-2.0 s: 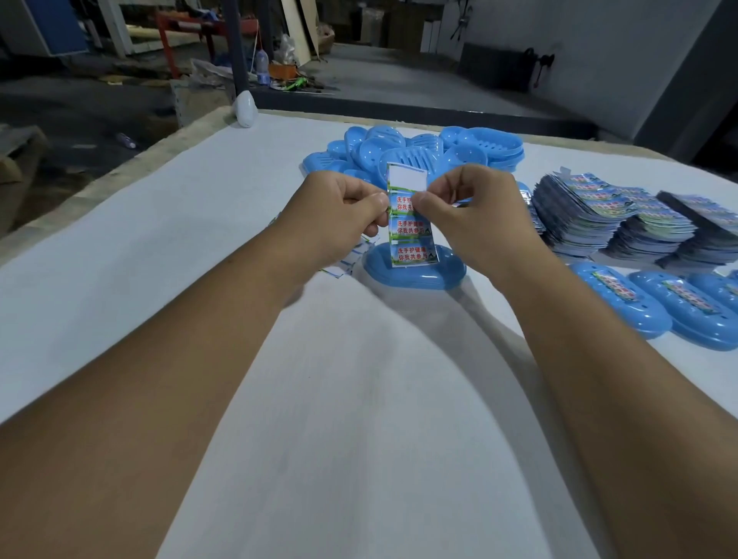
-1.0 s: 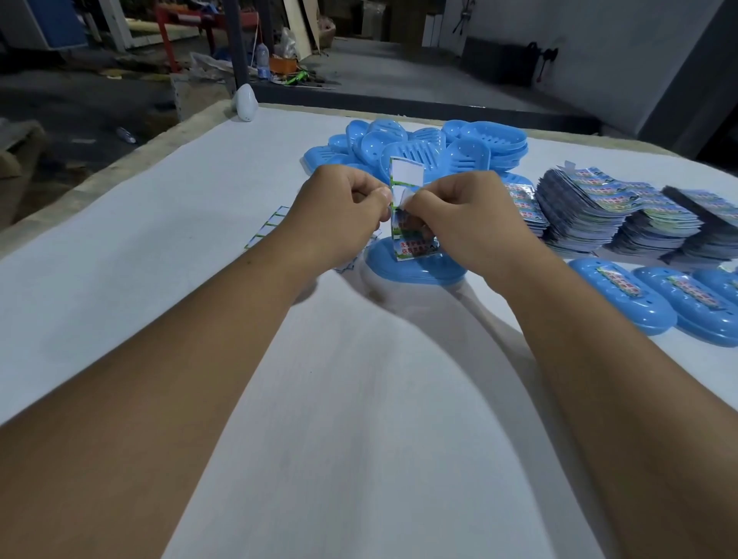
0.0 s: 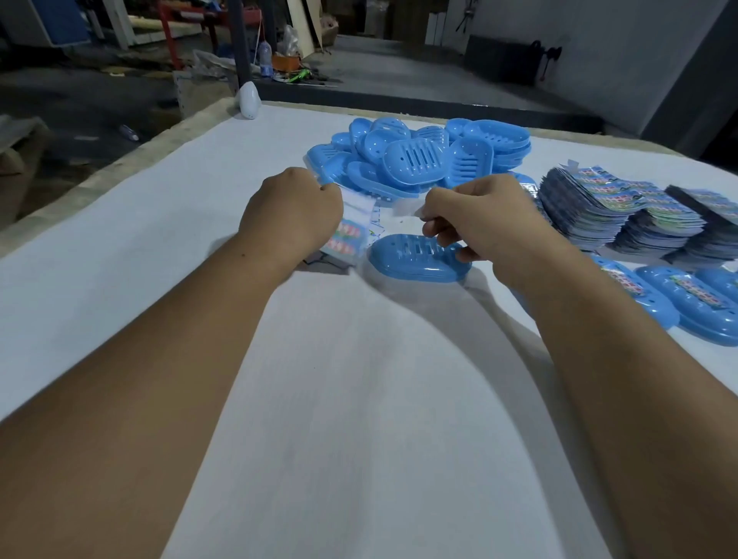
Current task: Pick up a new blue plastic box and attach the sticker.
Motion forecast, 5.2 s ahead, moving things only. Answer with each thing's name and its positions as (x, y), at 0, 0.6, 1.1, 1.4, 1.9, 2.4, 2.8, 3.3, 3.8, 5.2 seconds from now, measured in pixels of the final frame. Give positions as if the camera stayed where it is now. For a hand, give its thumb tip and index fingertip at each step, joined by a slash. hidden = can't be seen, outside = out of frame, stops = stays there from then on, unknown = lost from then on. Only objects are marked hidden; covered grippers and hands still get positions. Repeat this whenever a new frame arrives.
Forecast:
sticker sheet: (347, 228) (333, 247) (333, 247) (333, 247) (333, 247) hidden hidden hidden hidden hidden
small colorful sticker: (409, 207) (409, 213) (410, 215) (402, 192) (403, 191) (417, 230) (422, 244) (422, 245) (423, 244) (429, 248)
small colorful sticker: (347, 232) (330, 245) (330, 245) (330, 245) (330, 245) hidden hidden hidden hidden hidden
left hand: (321, 186)/(313, 208) (330, 187)/(323, 197) (409, 198)/(410, 212) (401, 181)/(399, 195) (392, 174)/(381, 193) (414, 220)/(388, 231) (413, 234)/(390, 246) (415, 235)/(389, 253) (416, 234)/(391, 248) (396, 187)/(377, 196)
right hand: (427, 206)/(424, 223) (421, 210)/(422, 230) (410, 204)/(414, 225) (403, 191)/(405, 213) (416, 189)/(423, 215) (433, 217)/(453, 245) (439, 232)/(458, 249) (434, 235)/(456, 245) (429, 236)/(456, 238) (396, 271)/(411, 222)

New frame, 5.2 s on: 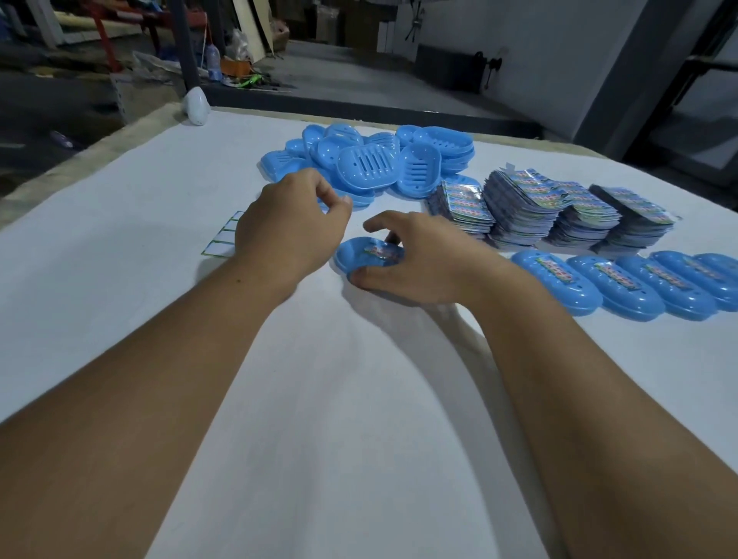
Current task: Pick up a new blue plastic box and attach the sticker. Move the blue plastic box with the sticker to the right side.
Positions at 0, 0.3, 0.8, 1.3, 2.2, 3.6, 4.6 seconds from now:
blue plastic soap box: (378, 257) (417, 271) (457, 280) (502, 276) (507, 285) hidden hidden
blue plastic soap box: (368, 166) (368, 166) (368, 166) (368, 166) (368, 166) (362, 247) (365, 251)
small colorful sticker: (382, 250) (409, 262) (451, 269) (496, 265) (506, 276) hidden hidden
left hand: (347, 193)/(330, 202) (346, 199)/(330, 211) (352, 206)/(336, 216) (351, 208)/(335, 218) (328, 210)/(316, 219) (375, 272)/(368, 227) (282, 235)/(270, 200)
right hand: (352, 274)/(365, 226) (374, 273)/(410, 256) (417, 277)/(440, 249) (471, 272)/(481, 244) (352, 221)/(357, 184) (362, 224)/(371, 243) (357, 219)/(369, 224)

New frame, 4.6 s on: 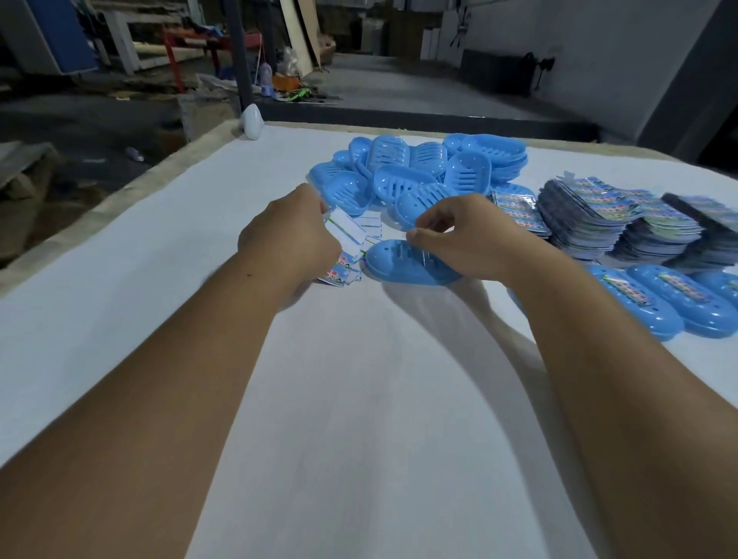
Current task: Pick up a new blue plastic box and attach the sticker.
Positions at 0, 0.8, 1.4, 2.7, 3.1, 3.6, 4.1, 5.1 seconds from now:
sticker sheet: (343, 242) (402, 196) (398, 198) (360, 212) (350, 236) (340, 248) hidden hidden
small colorful sticker: hidden (402, 209) (399, 214) (405, 216) (424, 218) (412, 218) (407, 224) (407, 223)
left hand: (330, 245)/(320, 211) (371, 211)/(380, 227) (381, 208)/(390, 220) (327, 206)/(317, 223) (315, 198)/(310, 217) (328, 215)/(320, 226) (409, 221)/(408, 232) (392, 215)/(377, 242)
right hand: (404, 230)/(416, 235) (414, 195)/(412, 187) (395, 205)/(403, 225) (434, 205)/(443, 227) (437, 200)/(446, 225) (429, 205)/(438, 228) (416, 214)/(435, 231) (423, 209)/(450, 227)

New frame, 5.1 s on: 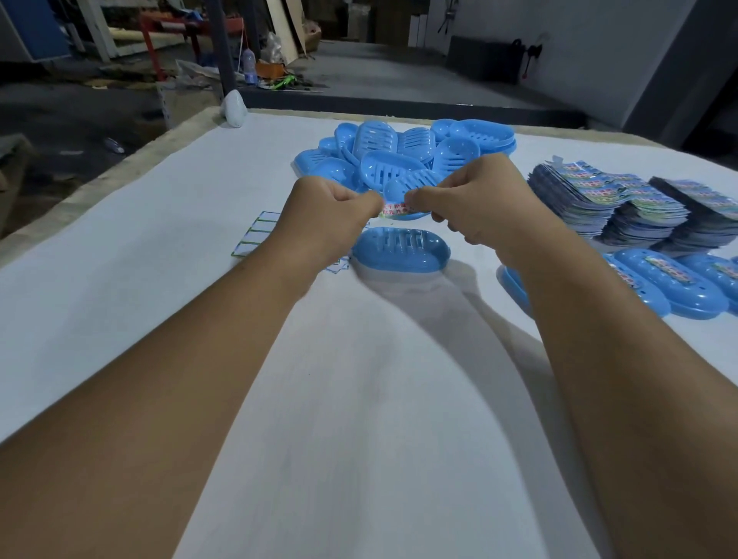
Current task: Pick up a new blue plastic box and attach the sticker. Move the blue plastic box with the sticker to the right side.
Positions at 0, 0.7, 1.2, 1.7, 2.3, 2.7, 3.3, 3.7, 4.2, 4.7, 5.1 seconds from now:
blue plastic soap box: (400, 250) (403, 252) (405, 252) (404, 251) (401, 249) (408, 252) (488, 286) (530, 282) (559, 280) (562, 288) (562, 288)
small colorful sticker: (395, 210) (402, 237) (404, 238) (404, 236) (399, 237) (410, 242) (478, 260) (525, 273) (537, 275) (548, 277) (558, 279)
left hand: (380, 202)/(365, 229) (386, 225)/(362, 242) (394, 228)/(366, 243) (398, 223)/(373, 220) (355, 169)/(339, 193) (367, 177)/(347, 195) (373, 185)/(357, 190) (376, 189)/(359, 193) (376, 188)/(359, 193) (362, 197)/(351, 202) (368, 198)/(355, 205)
right hand: (411, 195)/(439, 214) (408, 234)/(433, 244) (408, 233)/(440, 243) (405, 233)/(442, 235) (391, 230)/(401, 221) (376, 269)/(379, 224) (450, 281)/(471, 250) (492, 278)/(511, 245) (512, 270)/(530, 238) (413, 230)/(437, 184) (380, 203)/(440, 170)

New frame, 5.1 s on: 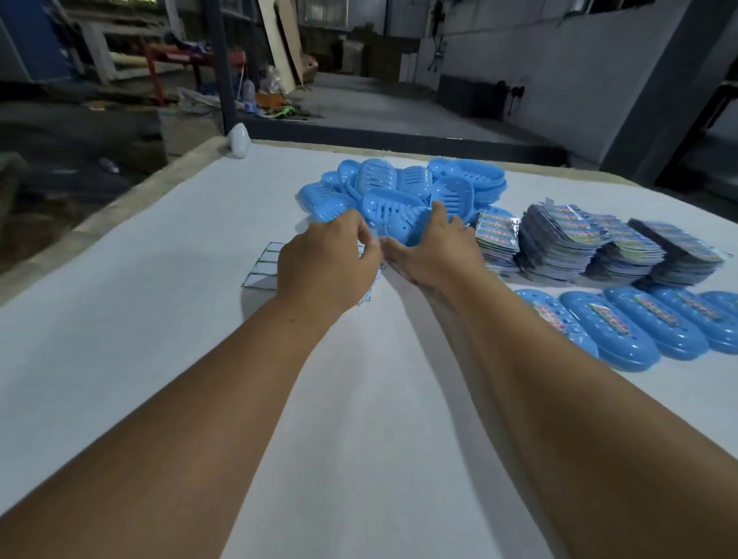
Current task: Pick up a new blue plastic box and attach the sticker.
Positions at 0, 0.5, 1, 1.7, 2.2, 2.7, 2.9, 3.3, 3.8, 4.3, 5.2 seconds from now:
blue plastic soap box: (413, 227) (408, 238) (412, 269) (415, 297) stops
sticker sheet: hidden hidden hidden hidden (348, 269) (336, 258) (354, 230) (382, 207) (396, 197) (380, 199) (374, 202)
left hand: (374, 235)/(362, 241) (406, 273)/(382, 210) (416, 290)/(410, 230) (405, 302)/(427, 247) (366, 272)/(329, 246) (337, 254)/(321, 222) (342, 225)/(331, 203) (356, 214)/(344, 200) (363, 215)/(354, 197) (371, 217)/(355, 198) (382, 218)/(362, 197)
right hand: (383, 238)/(438, 207) (380, 246)/(435, 204) (415, 225)/(431, 216) (426, 223)/(422, 226) (426, 216)/(429, 215) (420, 219)/(425, 215) (400, 221)/(408, 212) (397, 230)/(402, 212) (414, 218)/(418, 200) (382, 236)/(397, 245) (386, 232)/(393, 255)

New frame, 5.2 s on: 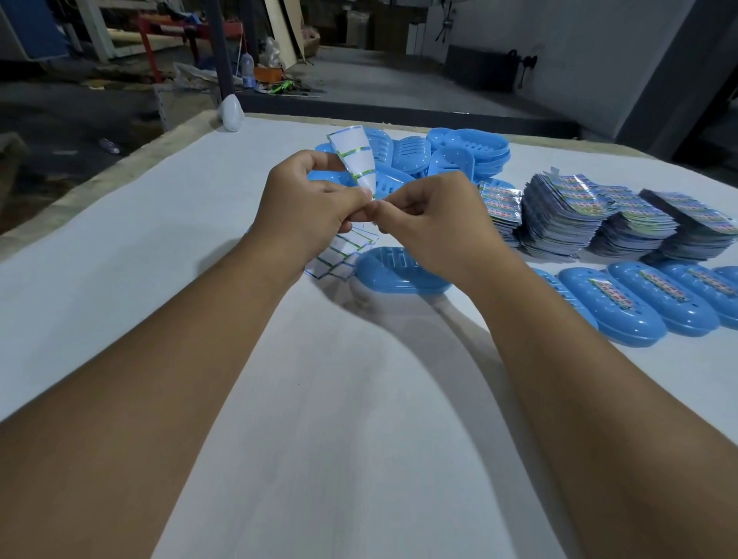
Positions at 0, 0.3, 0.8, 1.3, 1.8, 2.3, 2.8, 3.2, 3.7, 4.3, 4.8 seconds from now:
sticker sheet: (359, 168) (359, 156) (368, 159) (368, 156) (370, 161) (388, 157) (382, 160) (381, 163) (380, 199) (385, 158) (390, 156)
left hand: (367, 186)/(346, 163) (368, 189)/(349, 161) (343, 174)/(347, 152) (333, 169)/(344, 144) (342, 173)/(337, 154) (377, 172)/(370, 190) (350, 176)/(359, 188) (342, 176)/(351, 188) (371, 195)/(376, 193) (352, 182)/(353, 179) (356, 181)/(365, 198)
right hand: (373, 202)/(381, 226) (379, 205)/(378, 224) (404, 179)/(396, 197) (392, 194)/(381, 211) (390, 192)/(382, 214) (395, 186)/(383, 206) (410, 192)/(396, 214) (418, 204)/(410, 231) (390, 184)/(381, 208) (400, 185)/(386, 205) (417, 189)/(400, 205)

